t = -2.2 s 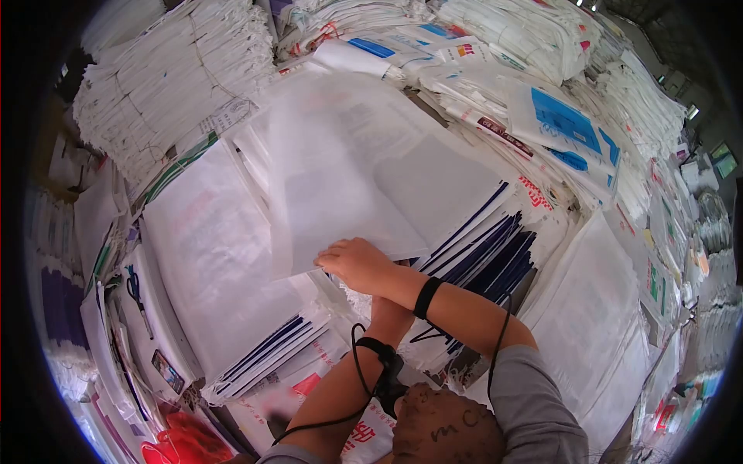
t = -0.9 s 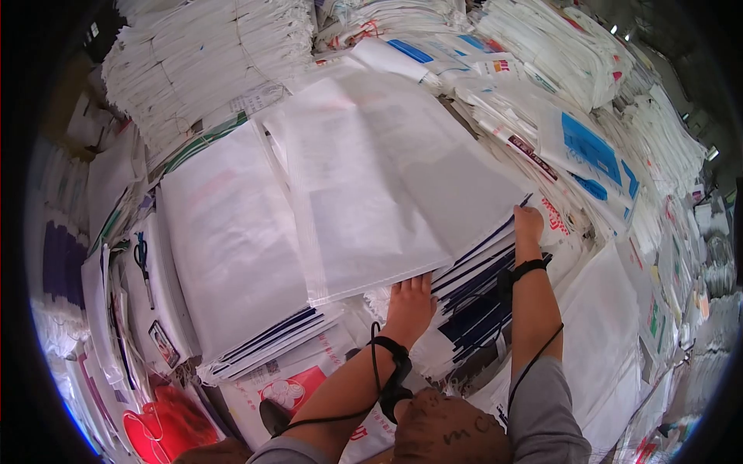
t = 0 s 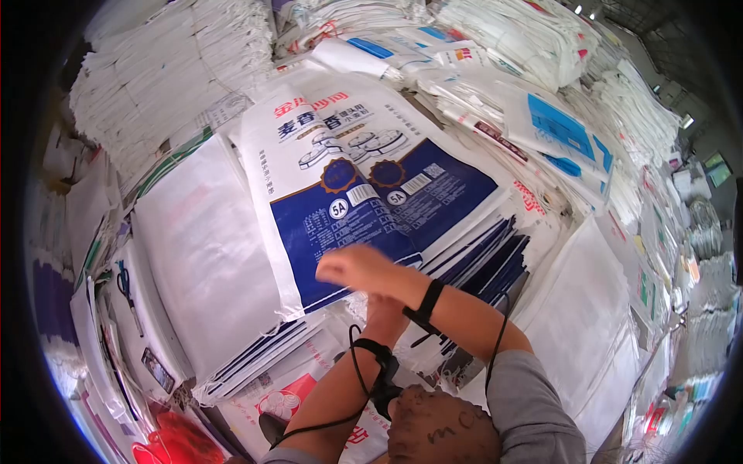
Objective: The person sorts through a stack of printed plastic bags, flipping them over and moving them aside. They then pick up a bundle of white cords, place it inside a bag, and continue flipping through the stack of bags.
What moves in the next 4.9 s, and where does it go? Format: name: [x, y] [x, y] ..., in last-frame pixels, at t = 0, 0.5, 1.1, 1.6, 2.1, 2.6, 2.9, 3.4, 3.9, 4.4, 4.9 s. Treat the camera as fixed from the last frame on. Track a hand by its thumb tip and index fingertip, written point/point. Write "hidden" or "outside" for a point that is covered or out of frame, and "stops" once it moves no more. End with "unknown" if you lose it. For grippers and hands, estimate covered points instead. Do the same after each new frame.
bundle of white and navy printed woven bags: [342, 186] [368, 182] [370, 178] [310, 202] [359, 191] [365, 188] [352, 191] [313, 210] [354, 197] stops
right hand: [323, 277]/[327, 273] [488, 204]/[500, 201] [433, 167]/[435, 171] [312, 308]/[311, 304] [498, 204]/[500, 199] [492, 193]/[494, 195] [391, 178]/[395, 180] [325, 275]/[323, 272] [494, 205]/[493, 202] [493, 201]/[492, 208] [492, 186]/[489, 193]

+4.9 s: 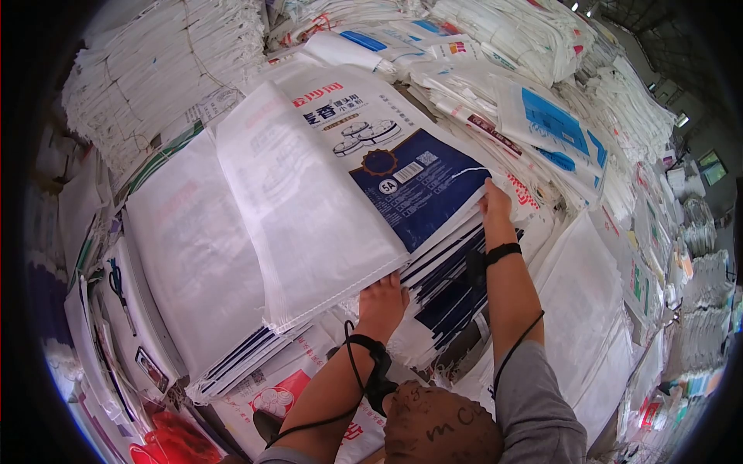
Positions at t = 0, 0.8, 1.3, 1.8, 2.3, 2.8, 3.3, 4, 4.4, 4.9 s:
bundle of white and navy printed woven bags: [348, 186] [306, 191] [345, 183] [344, 192] [306, 195] [325, 193] [333, 188] [304, 197] [329, 191] [327, 193]
right hand: [486, 180]/[482, 186] [304, 313]/[307, 310] [482, 200]/[493, 196] [466, 167]/[469, 172] [299, 292]/[298, 290] [486, 194]/[491, 194] [486, 184]/[486, 190] [299, 293]/[300, 290] [476, 188]/[477, 183] [482, 191]/[479, 199]

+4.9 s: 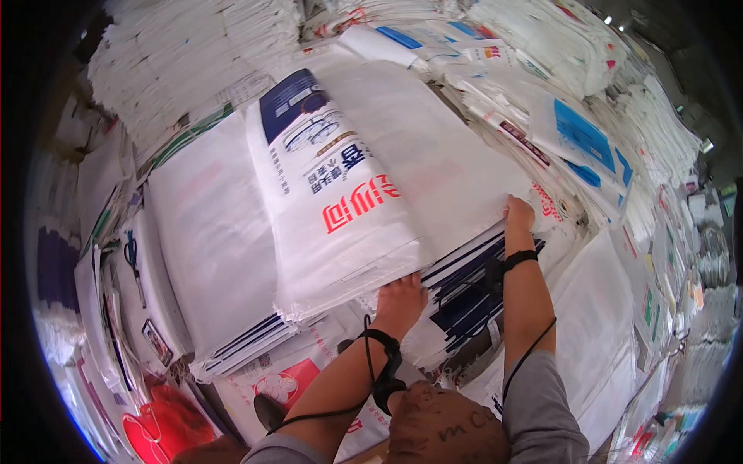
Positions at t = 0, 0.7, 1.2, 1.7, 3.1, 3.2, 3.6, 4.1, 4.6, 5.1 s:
bundle of white and navy printed woven bags: [354, 186] [356, 174] [352, 175] [326, 188] [354, 183] [341, 176] [342, 195] [357, 191] [362, 186] [341, 197]
right hand: [509, 199]/[505, 206] [513, 189]/[513, 196] [472, 153]/[472, 154] [333, 285]/[325, 279] [368, 211]/[365, 207] [342, 264]/[338, 262] [474, 186]/[476, 177] [506, 199]/[514, 199] [412, 190]/[408, 182] [371, 258]/[364, 250]

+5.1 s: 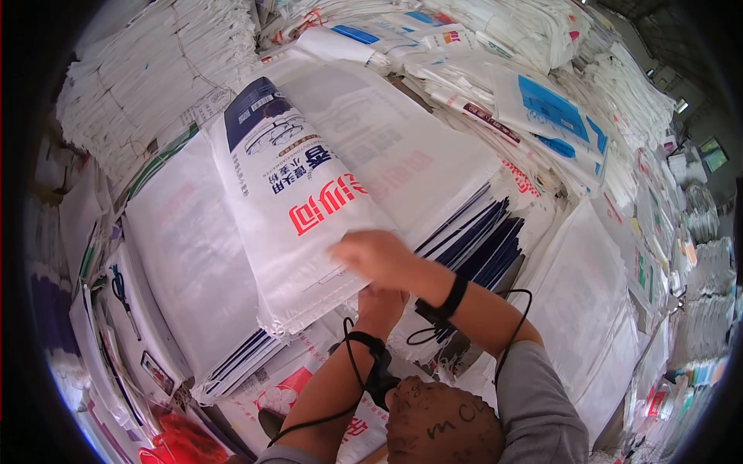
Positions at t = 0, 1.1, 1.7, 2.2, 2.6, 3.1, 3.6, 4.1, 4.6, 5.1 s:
bundle of white and navy printed woven bags: [304, 203] [331, 191] [309, 197] [328, 189] [332, 194] [347, 180] [345, 188] [310, 195] [322, 190] [329, 188]
right hand: [342, 260]/[334, 253] [476, 174]/[482, 178] [319, 293]/[314, 292] [475, 187]/[473, 188] [475, 175]/[474, 184] [452, 145]/[456, 151] [471, 161]/[472, 165] [328, 297]/[312, 286] [484, 179]/[486, 180] [481, 177]/[490, 177]

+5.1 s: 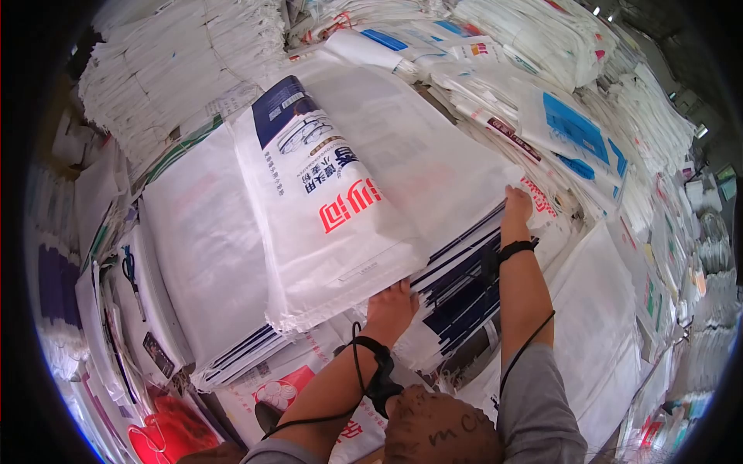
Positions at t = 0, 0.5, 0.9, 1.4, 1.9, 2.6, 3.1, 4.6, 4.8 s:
bundle of white and navy printed woven bags: [348, 191] [360, 181] [327, 201] [324, 206] [313, 199] [391, 158] [376, 161] hidden hidden
left hand: [416, 297]/[401, 276] [415, 297]/[401, 275] [416, 303]/[405, 279] [413, 300]/[406, 276] [415, 295]/[409, 270] [400, 288]/[408, 256] [403, 293]/[407, 258] outside outside
right hand: [500, 193]/[508, 194] [426, 173]/[426, 165] [349, 302]/[331, 287] [343, 296]/[326, 276] [338, 283]/[329, 273] [489, 178]/[497, 171] [488, 196]/[487, 176] unknown

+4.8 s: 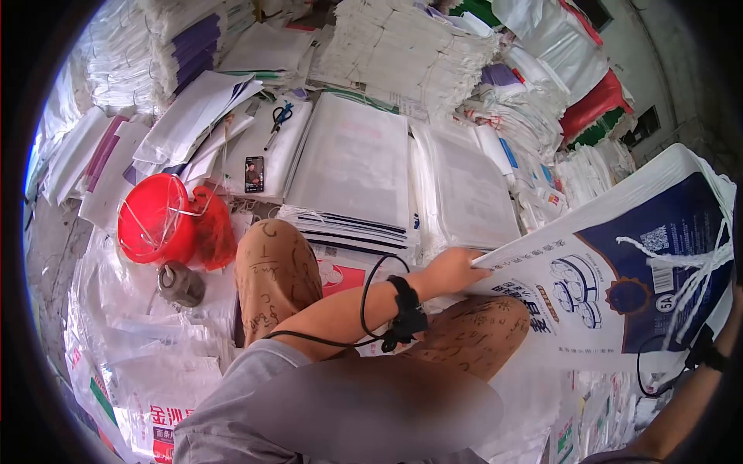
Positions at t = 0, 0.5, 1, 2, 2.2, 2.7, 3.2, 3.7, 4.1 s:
bundle of white and navy printed woven bags: [604, 278] [557, 245] [460, 214] [391, 229] [374, 234] [379, 227] [367, 237] [352, 233] [343, 231]
left hand: [488, 274]/[485, 262] [392, 168]/[385, 152] [290, 173]/[274, 162] [229, 255]/[223, 227] [240, 266]/[224, 255] [250, 256]/[237, 249] [270, 273]/[255, 259] [230, 287]/[227, 282] [218, 300]/[219, 285]
right hand: [732, 220]/[728, 188] [688, 275]/[698, 257] [522, 262]/[524, 254] [483, 279]/[486, 268] [471, 270]/[486, 262] [505, 274]/[506, 263] [497, 273]/[498, 264] [494, 272]/[492, 264] [491, 277]/[487, 270]

